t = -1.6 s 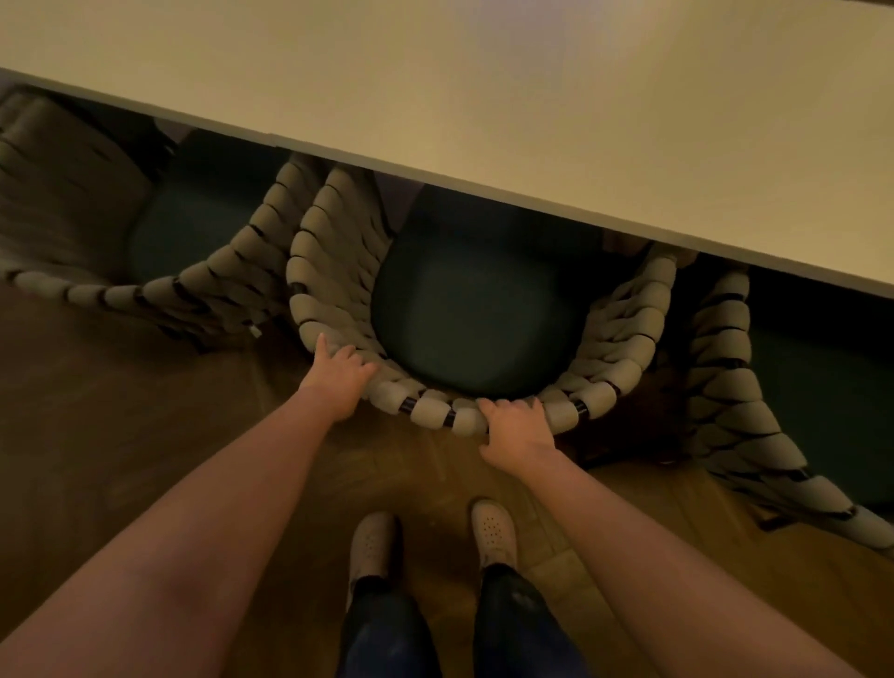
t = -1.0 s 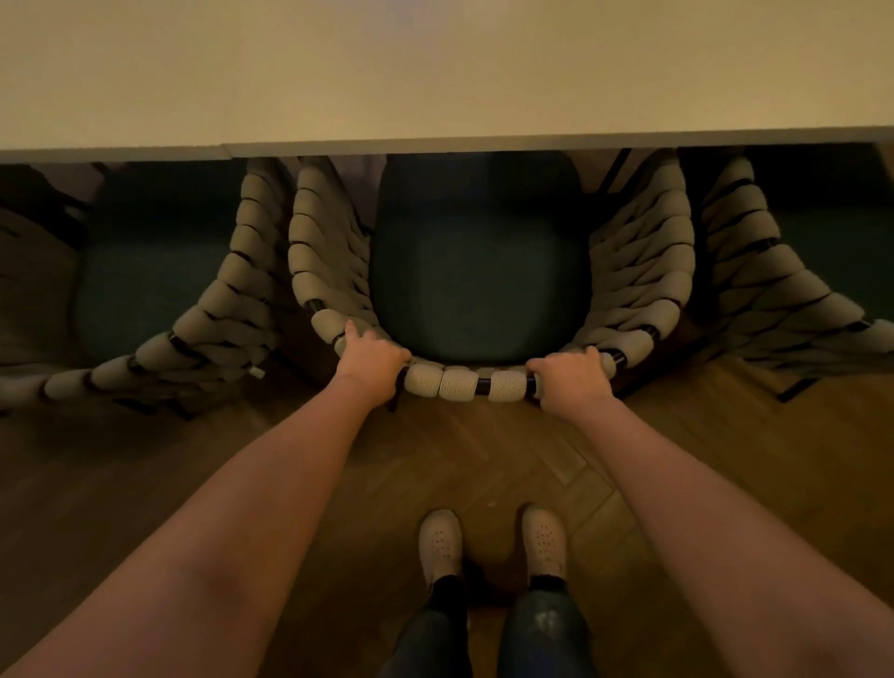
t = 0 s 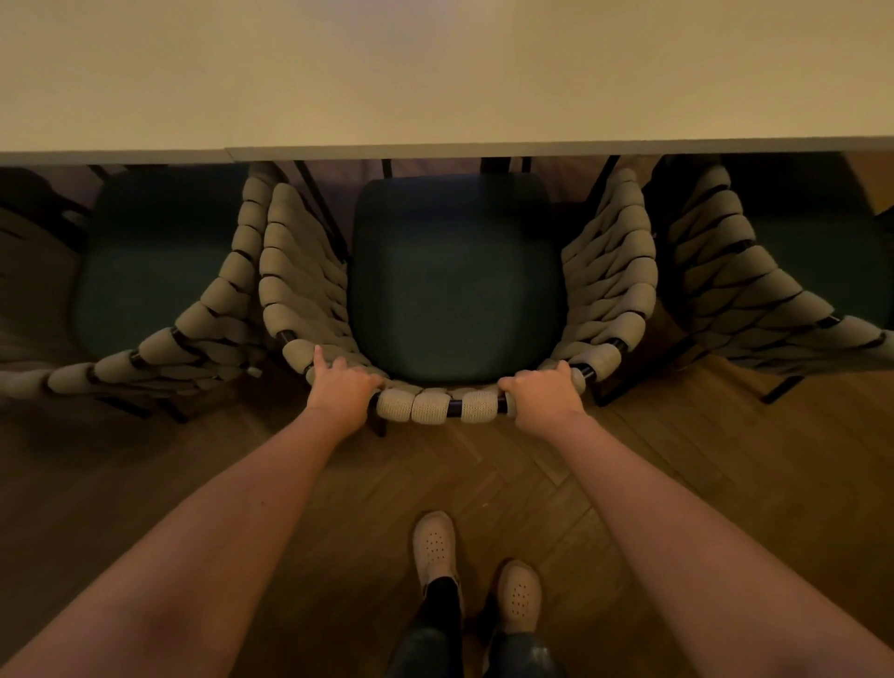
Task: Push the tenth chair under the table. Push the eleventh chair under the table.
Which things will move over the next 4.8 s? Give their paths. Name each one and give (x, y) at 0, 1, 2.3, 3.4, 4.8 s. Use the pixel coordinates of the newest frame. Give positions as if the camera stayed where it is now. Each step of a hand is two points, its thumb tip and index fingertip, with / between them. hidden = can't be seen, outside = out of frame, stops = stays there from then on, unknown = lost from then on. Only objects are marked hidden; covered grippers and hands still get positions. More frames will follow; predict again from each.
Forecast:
woven chair with green seat: (457, 294) (443, 269) (431, 264) hidden hidden
left hand: (368, 400)/(387, 375) (359, 366)/(380, 344) (298, 388)/(300, 318) outside outside
right hand: (515, 408)/(502, 393) (508, 382)/(495, 367) (358, 373)/(362, 303) outside outside

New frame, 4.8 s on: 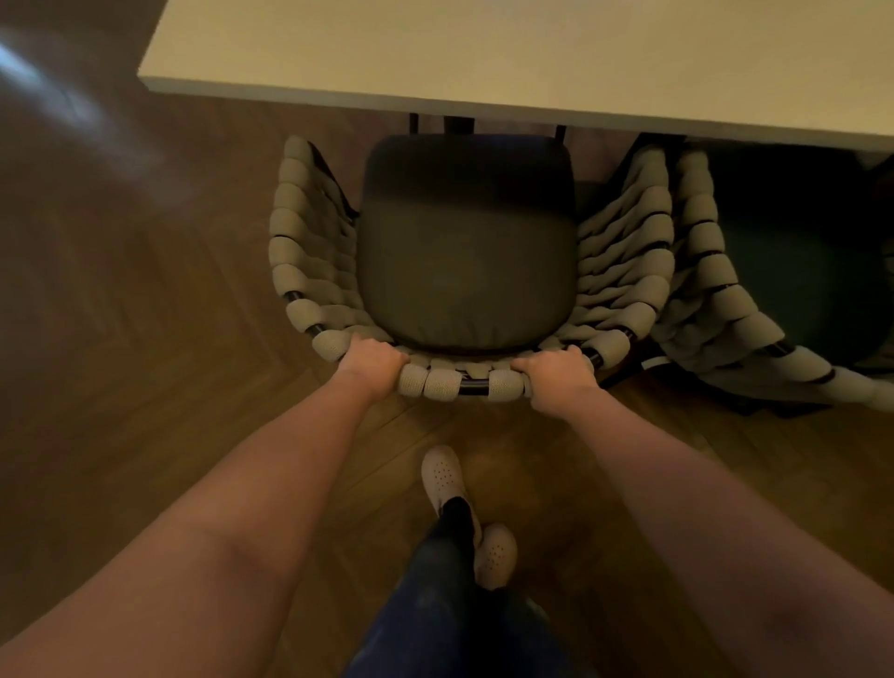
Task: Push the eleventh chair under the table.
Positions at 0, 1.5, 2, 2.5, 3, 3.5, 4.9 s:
woven chair with gray seat: (468, 266) (406, 254) (402, 241) (400, 240) (405, 244) (392, 247) (340, 227)
left hand: (390, 371)/(397, 368) (284, 346)/(301, 337) (270, 321)/(289, 311) (266, 312)/(283, 303) (271, 318)/(282, 316) (256, 307)/(273, 306) (533, 349)/(555, 267)
right hand: (530, 390)/(511, 371) (410, 361)/(400, 343) (396, 339)/(385, 323) (387, 333)/(376, 317) (397, 346)/(385, 328) (380, 330)/(368, 315) (598, 350)/(617, 279)

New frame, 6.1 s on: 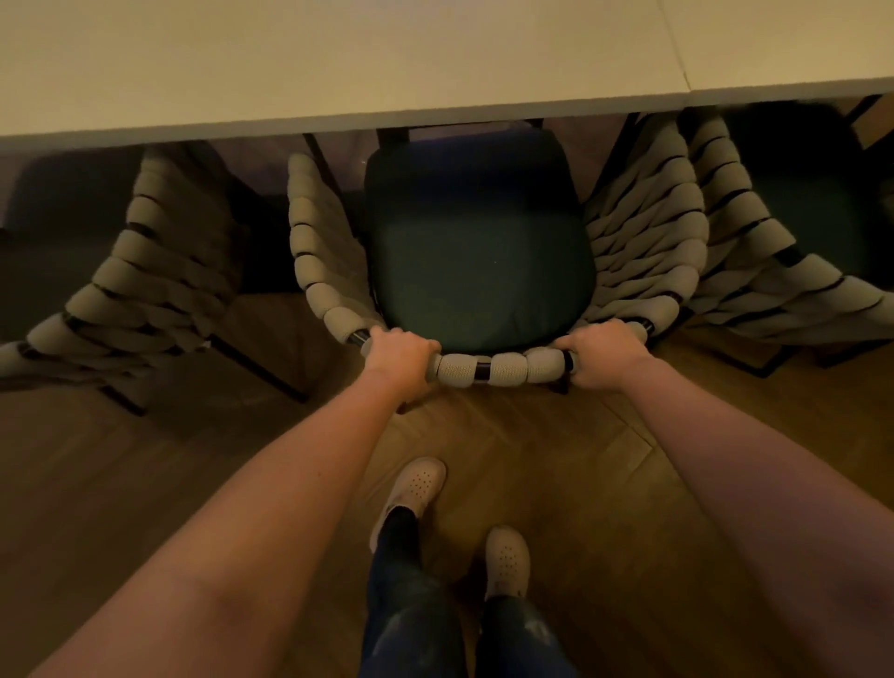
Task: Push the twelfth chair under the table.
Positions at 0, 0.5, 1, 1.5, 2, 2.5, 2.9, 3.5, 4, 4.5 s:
woven chair with green seat: (482, 259) (457, 296) (447, 268) (444, 250) (438, 255) (435, 255) (437, 254) (438, 257) (441, 232) (441, 232)
left hand: (426, 373)/(434, 353) (375, 428)/(392, 397) (356, 374)/(372, 353) (359, 347)/(375, 328) (358, 354)/(368, 334) (353, 356)/(367, 337) (349, 354)/(365, 334) (352, 354)/(365, 331) (272, 422)/(276, 355) outside
right hand: (563, 368)/(546, 348) (553, 418)/(536, 393) (532, 367)/(517, 350) (532, 338)/(516, 322) (523, 341)/(507, 327) (520, 343)/(507, 327) (517, 341)/(505, 327) (516, 343)/(507, 328) (436, 379)/(428, 288) outside

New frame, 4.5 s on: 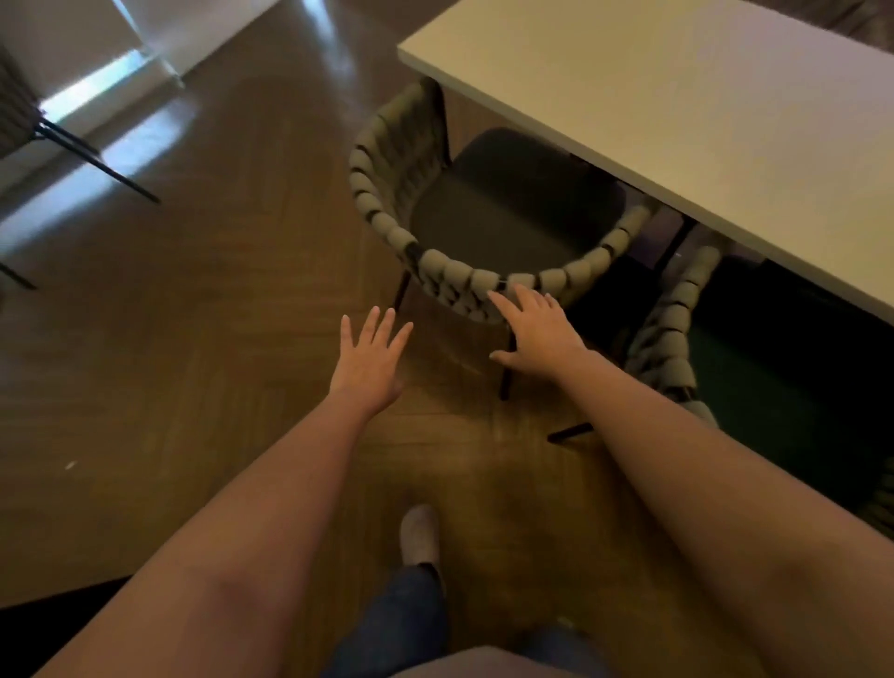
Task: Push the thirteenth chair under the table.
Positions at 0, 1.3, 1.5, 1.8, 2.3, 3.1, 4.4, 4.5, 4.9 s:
woven chair with dark green seat: hidden outside outside outside outside outside (754, 11) (754, 12) outside
left hand: (398, 374)/(408, 317) (290, 37)/(305, 9) (316, 8)/outside outside outside outside (817, 8)/(798, 19) (813, 9)/(792, 20) outside
right hand: (490, 352)/(492, 285) (337, 37)/(369, 10) (363, 11)/outside outside outside outside outside outside outside

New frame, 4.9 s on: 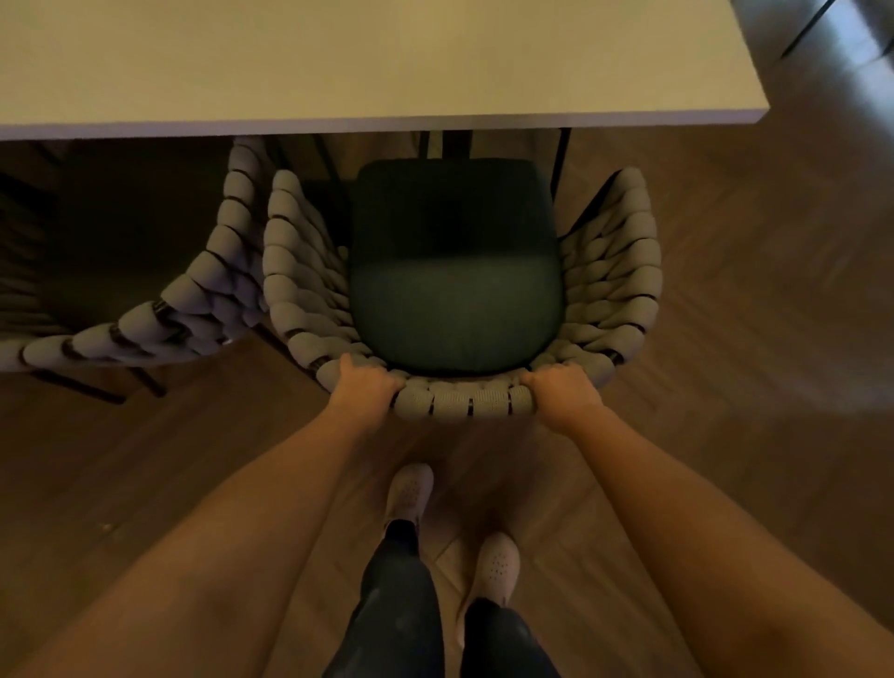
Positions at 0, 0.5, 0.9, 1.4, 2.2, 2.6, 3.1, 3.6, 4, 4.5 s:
woven chair with dark green seat: (458, 287) (494, 314) (505, 281) (507, 254) (508, 247) (509, 244) (505, 248) (500, 248) (518, 246) (531, 245)
left hand: (395, 399)/(404, 380) (444, 435)/(449, 421) (452, 390)/(466, 369) (461, 355)/(472, 337) (466, 327)/(479, 310) (471, 326)/(482, 316) (461, 335)/(480, 315) (452, 333)/(473, 313) (438, 359)/(449, 296) (96, 406)/(74, 327)
right hand: (532, 397)/(518, 386) (584, 433)/(569, 420) (592, 387)/(580, 381) (595, 352)/(577, 339) (598, 334)/(581, 318) (608, 334)/(588, 315) (600, 333)/(580, 318) (590, 337)/(572, 321) (571, 363)/(557, 323) (194, 335)/(196, 267)

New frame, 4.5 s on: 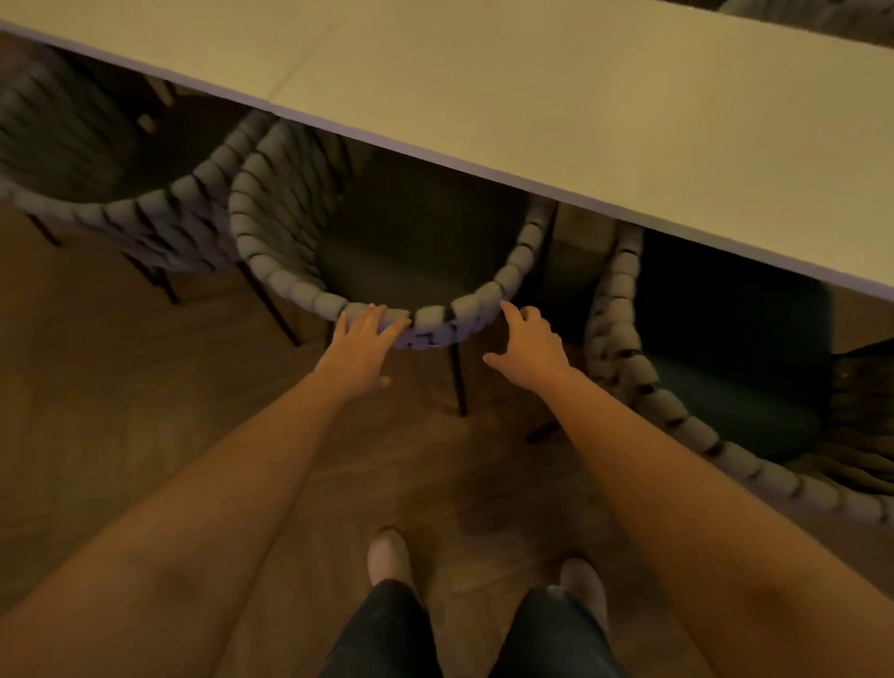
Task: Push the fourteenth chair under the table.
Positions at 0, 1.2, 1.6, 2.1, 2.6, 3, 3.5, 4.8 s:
woven chair with olive-gray seat: (405, 238) (405, 238) (405, 238) (384, 245) (388, 265) (390, 278) (400, 259) (392, 244)
left hand: (390, 377)/(403, 311) (34, 212)/(42, 165) (175, 250)/(214, 203) (273, 279)/(303, 274) (268, 302)/(293, 301) (281, 326)/(305, 325) (308, 306)/(334, 304) (308, 291)/(331, 291)
right hand: (486, 354)/(506, 300) (119, 192)/(143, 153) (236, 284)/(289, 240) (376, 325)/(379, 311) (362, 364)/(368, 350) (380, 380)/(384, 368) (414, 356)/(415, 340) (413, 334)/(411, 322)

